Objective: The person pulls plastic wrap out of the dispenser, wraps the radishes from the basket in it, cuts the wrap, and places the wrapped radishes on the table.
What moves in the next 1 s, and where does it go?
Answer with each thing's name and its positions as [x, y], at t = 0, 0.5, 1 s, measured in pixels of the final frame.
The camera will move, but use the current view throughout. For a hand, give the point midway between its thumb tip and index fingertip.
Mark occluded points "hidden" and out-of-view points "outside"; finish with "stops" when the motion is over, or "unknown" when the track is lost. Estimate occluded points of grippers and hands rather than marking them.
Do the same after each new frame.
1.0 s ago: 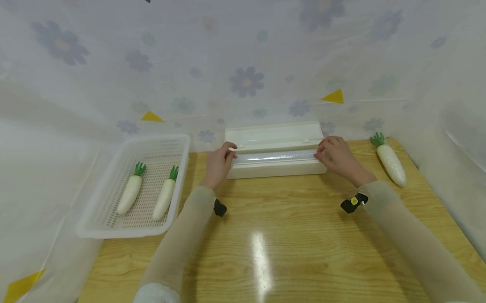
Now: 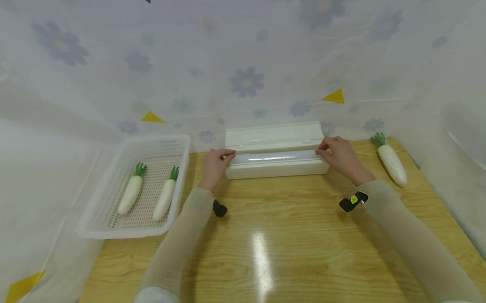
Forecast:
right hand: [321, 152] [323, 144] [325, 139]

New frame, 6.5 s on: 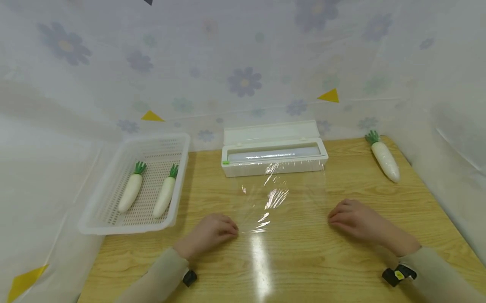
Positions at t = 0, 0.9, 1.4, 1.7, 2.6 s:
left hand: [239, 236] [240, 233] [242, 230] [242, 230] [213, 184]

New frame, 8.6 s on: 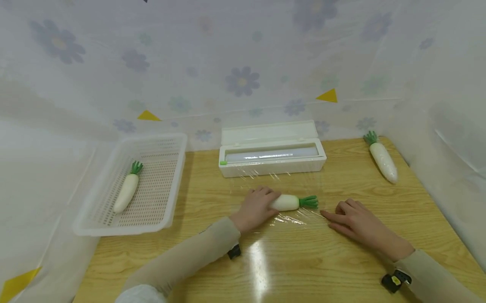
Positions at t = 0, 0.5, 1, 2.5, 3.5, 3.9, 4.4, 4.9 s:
left hand: [283, 203] [283, 204] [282, 203] [247, 232] [242, 215] [241, 199] stops
right hand: [327, 219] [328, 218] [329, 217] [330, 221] [336, 203] [331, 195] [328, 196] [329, 191]

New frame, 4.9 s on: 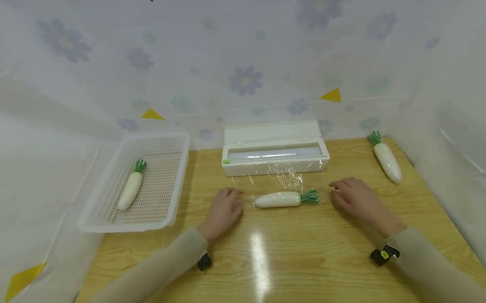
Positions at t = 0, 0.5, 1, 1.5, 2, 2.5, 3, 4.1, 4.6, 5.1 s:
white radish with green leaves: [284, 199] [284, 199] [284, 196] [283, 194] [282, 191] [282, 184] [282, 181] stops
clear plastic wrap sheet: [279, 187] [279, 188] [280, 184] [280, 183] [278, 179] [279, 178] [280, 176] [279, 176] [275, 177] [256, 178]
left hand: [245, 198] [275, 204] [277, 199] [274, 196] [273, 190] [272, 188] [271, 183] [271, 180] [256, 172] [234, 162]
right hand: [332, 191] [301, 204] [297, 200] [296, 197] [295, 191] [294, 186] [294, 183] [294, 183] [289, 173] [270, 161]

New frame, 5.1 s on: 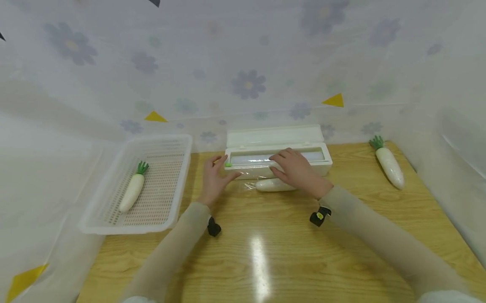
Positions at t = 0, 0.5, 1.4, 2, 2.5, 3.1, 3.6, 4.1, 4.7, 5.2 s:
green slide cutter: [228, 164] [228, 164] [229, 164] [231, 165] [237, 165] [250, 164] [266, 163] [284, 161] [305, 161] hidden
right hand: [272, 164] [252, 163] [231, 166] [234, 166] [240, 165] [252, 165] [269, 164] [288, 163] [310, 161] unknown

